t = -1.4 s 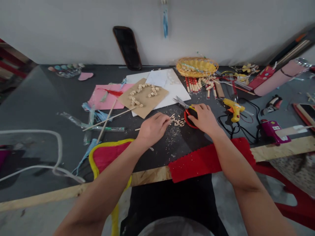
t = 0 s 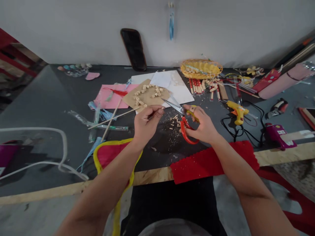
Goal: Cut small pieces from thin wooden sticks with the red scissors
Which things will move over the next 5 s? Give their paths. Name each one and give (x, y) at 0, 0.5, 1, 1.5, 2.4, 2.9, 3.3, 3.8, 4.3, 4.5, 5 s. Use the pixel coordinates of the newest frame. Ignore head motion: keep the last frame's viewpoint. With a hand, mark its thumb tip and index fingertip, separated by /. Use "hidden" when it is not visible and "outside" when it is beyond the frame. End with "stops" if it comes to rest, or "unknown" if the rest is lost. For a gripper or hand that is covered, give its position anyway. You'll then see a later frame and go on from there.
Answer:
scissors with red and yellow handles: (185, 116) (180, 122) (181, 122) (184, 116) (181, 122) (189, 107) (194, 111) (197, 109) stops
thin wooden stick: (151, 115) (154, 117) (153, 118) (154, 118) (153, 117) (153, 115) (154, 116) (158, 129) (164, 136) stops
left hand: (163, 110)/(164, 111) (167, 113)/(165, 118) (168, 114)/(165, 120) (168, 113)/(167, 116) (167, 114)/(165, 115) (165, 111)/(165, 111) (162, 110)/(164, 103) (168, 115)/(167, 111) (180, 123)/(177, 124) (180, 124)/(177, 127) (180, 123)/(177, 128)
right hand: (184, 127)/(184, 106) (180, 133)/(176, 114) (181, 134)/(176, 114) (184, 128)/(181, 111) (181, 131)/(176, 116) (190, 117)/(190, 102) (194, 115)/(195, 109) (170, 129)/(171, 128) (181, 121)/(179, 124) (179, 123)/(178, 125) (180, 126)/(177, 122)

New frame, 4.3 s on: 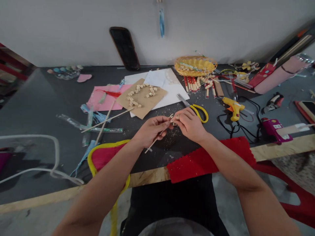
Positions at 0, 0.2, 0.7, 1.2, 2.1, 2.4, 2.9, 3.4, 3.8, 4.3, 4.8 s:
thin wooden stick: (158, 136) (158, 136) (159, 136) (161, 131) (160, 127) stops
left hand: (173, 122)/(171, 123) (174, 123)/(171, 126) (174, 122)/(171, 128) (174, 123)/(172, 129) stops

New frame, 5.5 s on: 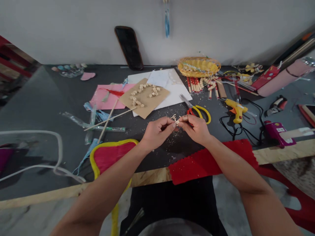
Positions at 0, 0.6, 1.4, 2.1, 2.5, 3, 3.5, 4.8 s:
scissors with red and yellow handles: (194, 109) (194, 109) (193, 104) (176, 121) stops
thin wooden stick: (163, 127) (159, 124) (156, 119) (152, 117) (153, 118) (153, 118) (155, 120) (155, 120)
left hand: (175, 124)/(176, 128) (170, 119)/(171, 124) (167, 114)/(168, 117) (164, 113)/(164, 114) (166, 115)/(167, 120) (166, 114)/(167, 120) (167, 116)/(168, 117) (167, 117)/(164, 118)
right hand: (178, 124)/(178, 123) (183, 120)/(180, 121) (194, 112)/(198, 103) (175, 136)/(175, 110) (175, 137)/(174, 111) (174, 137)/(173, 113) stops

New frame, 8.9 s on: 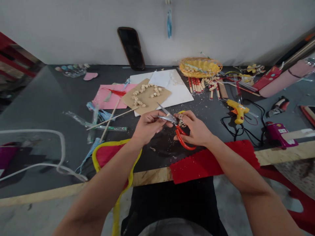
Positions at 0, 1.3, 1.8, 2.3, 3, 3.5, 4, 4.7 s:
right hand: (174, 139)/(174, 117) (175, 138)/(174, 118) (175, 136)/(175, 117) (174, 138)/(174, 118) (173, 138)/(176, 122) (174, 138)/(179, 128) (175, 138)/(179, 128) (174, 139)/(173, 118)

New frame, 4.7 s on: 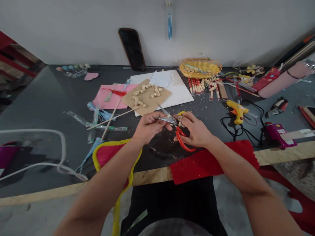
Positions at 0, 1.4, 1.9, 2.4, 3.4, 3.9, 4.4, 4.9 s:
scissors with red and yellow handles: (178, 125) (178, 124) (178, 124) (178, 123) (178, 126) (189, 109) (191, 109) (193, 109)
thin wooden stick: (157, 121) (156, 120) (157, 120) (157, 120) (157, 120) (153, 116) (160, 125) (162, 127)
left hand: (170, 120)/(168, 123) (170, 120)/(168, 122) (170, 120)/(168, 123) (171, 117)/(169, 119) (169, 118)/(168, 123) (164, 110)/(164, 112) (171, 121)/(174, 120) (175, 124)/(178, 124)
right hand: (175, 139)/(173, 118) (173, 145)/(173, 114) (174, 141)/(172, 116) (174, 136)/(174, 115) (174, 140)/(176, 127) (188, 117)/(191, 103) (191, 113)/(190, 109) (179, 125)/(178, 126)

